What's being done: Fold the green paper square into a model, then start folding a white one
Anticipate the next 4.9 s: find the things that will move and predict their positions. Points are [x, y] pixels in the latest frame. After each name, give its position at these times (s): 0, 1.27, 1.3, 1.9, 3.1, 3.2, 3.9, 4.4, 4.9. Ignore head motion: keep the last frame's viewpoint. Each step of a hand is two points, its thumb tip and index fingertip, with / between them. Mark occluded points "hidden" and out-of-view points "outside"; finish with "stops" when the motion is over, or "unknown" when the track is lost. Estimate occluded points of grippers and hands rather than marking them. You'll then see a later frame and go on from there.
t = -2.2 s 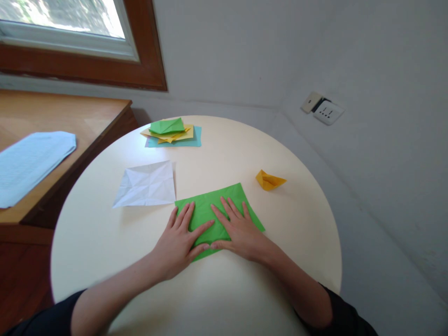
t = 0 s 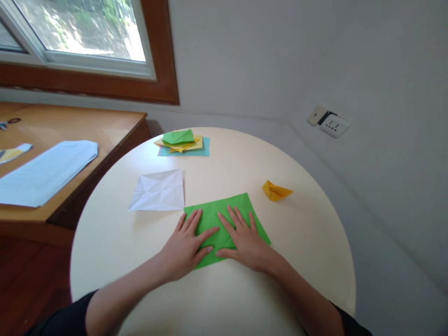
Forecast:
green paper square: [224, 228] hidden hidden [221, 223] [218, 210] [218, 211] [211, 204] stops
creased white paper square: [160, 190] [167, 171] stops
left hand: [210, 248]/[217, 228] [189, 178]/[185, 169] [189, 178]/[185, 169] [186, 170]/[182, 162] [230, 252]/[234, 222] [229, 253]/[235, 222] [224, 233]/[226, 234] [219, 225]/[215, 231] [212, 226]/[225, 216]

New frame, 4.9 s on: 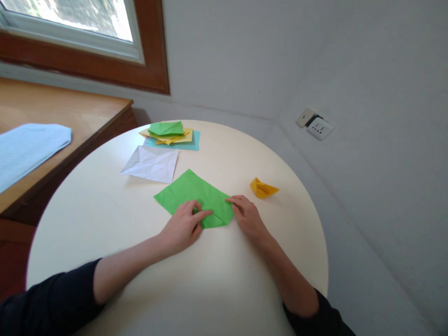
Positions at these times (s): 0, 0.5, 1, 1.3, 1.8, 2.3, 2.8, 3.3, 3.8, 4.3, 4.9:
green paper square: [197, 198] [200, 198] [208, 203] [208, 201] [207, 198] [213, 197] [211, 197] [210, 197] [210, 196] [210, 193] [208, 201]
left hand: [198, 222]/[212, 213] [198, 224]/[212, 220] [204, 226]/[208, 228] [204, 220]/[203, 221] [202, 223]/[206, 219] [206, 230]/[214, 215] [205, 225]/[213, 215] [210, 239]/[214, 212] [210, 228]/[212, 213] [210, 228]/[214, 208] [199, 213]/[205, 200]
right hand: [234, 205]/[223, 201] [241, 204]/[229, 196] [237, 211]/[226, 212] [230, 216]/[219, 218] [220, 221]/[214, 220] [222, 214]/[219, 208] [218, 223]/[214, 216] [217, 223]/[213, 214] [217, 229]/[212, 214] [222, 215]/[215, 213] [226, 208]/[223, 202]

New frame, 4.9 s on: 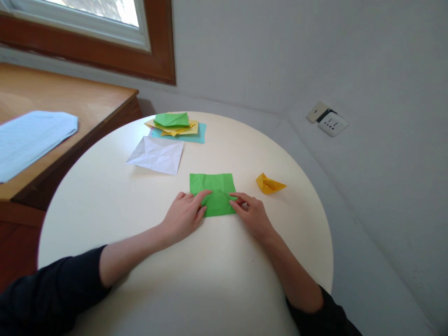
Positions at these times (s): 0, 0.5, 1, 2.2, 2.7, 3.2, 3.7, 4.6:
left hand: [204, 206]/[209, 193] [200, 208]/[212, 199] [208, 214]/[212, 206] [211, 225]/[215, 226] [211, 224]/[212, 227] [211, 220]/[217, 216] [207, 224]/[217, 217] [206, 224]/[215, 218]
right hand: [231, 202]/[227, 196] [230, 205]/[226, 202] [222, 212]/[219, 206] [225, 206]/[226, 201] [227, 205]/[226, 199] [227, 209]/[224, 206] [225, 214]/[226, 216] [221, 206]/[224, 207]

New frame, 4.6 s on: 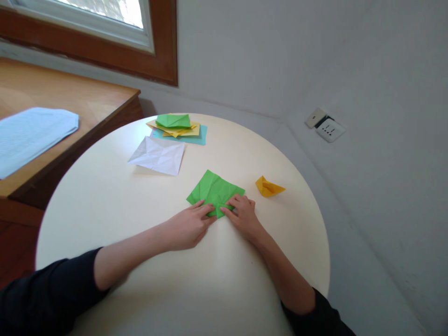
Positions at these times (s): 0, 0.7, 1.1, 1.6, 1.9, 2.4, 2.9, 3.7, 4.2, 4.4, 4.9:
green paper square: [215, 193] [214, 192] [215, 192] [215, 192] [215, 192] [215, 192] [215, 192] [225, 204] [227, 218] [229, 221] [233, 231]
left hand: [207, 226]/[216, 220] [208, 222]/[213, 223] [208, 223]/[221, 217] [208, 225]/[219, 219] [209, 225]/[219, 218] [209, 228]/[221, 218] [209, 229]/[220, 218] [216, 227]/[219, 214] [216, 232]/[218, 218] [215, 233]/[218, 220] [218, 238]/[223, 223]
right hand: [221, 208]/[224, 209] [220, 208]/[224, 209] [220, 207]/[224, 210] [220, 207]/[224, 208] [220, 207]/[224, 208] [220, 207]/[224, 208] [230, 204]/[229, 195] [236, 236]/[228, 225] [233, 200]/[234, 188] [227, 197]/[228, 186] [226, 206]/[229, 196]

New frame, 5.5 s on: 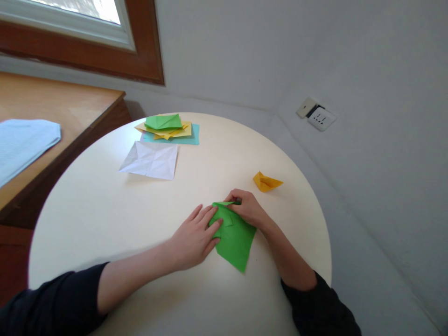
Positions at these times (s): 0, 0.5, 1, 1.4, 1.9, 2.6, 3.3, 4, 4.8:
left hand: [219, 240]/[222, 222] [220, 244]/[220, 223] [220, 243]/[221, 221] [220, 241]/[222, 221] [220, 242]/[221, 220] [221, 242]/[222, 220] [215, 224]/[218, 219] [216, 221]/[215, 224] [217, 233]/[215, 226]
right hand: [228, 205]/[225, 205] [228, 207]/[222, 210] [228, 209]/[222, 212] [229, 211]/[223, 214] [228, 213]/[221, 214] [229, 212]/[219, 213] [229, 212]/[220, 212] [224, 211]/[217, 207] [225, 201]/[223, 204]

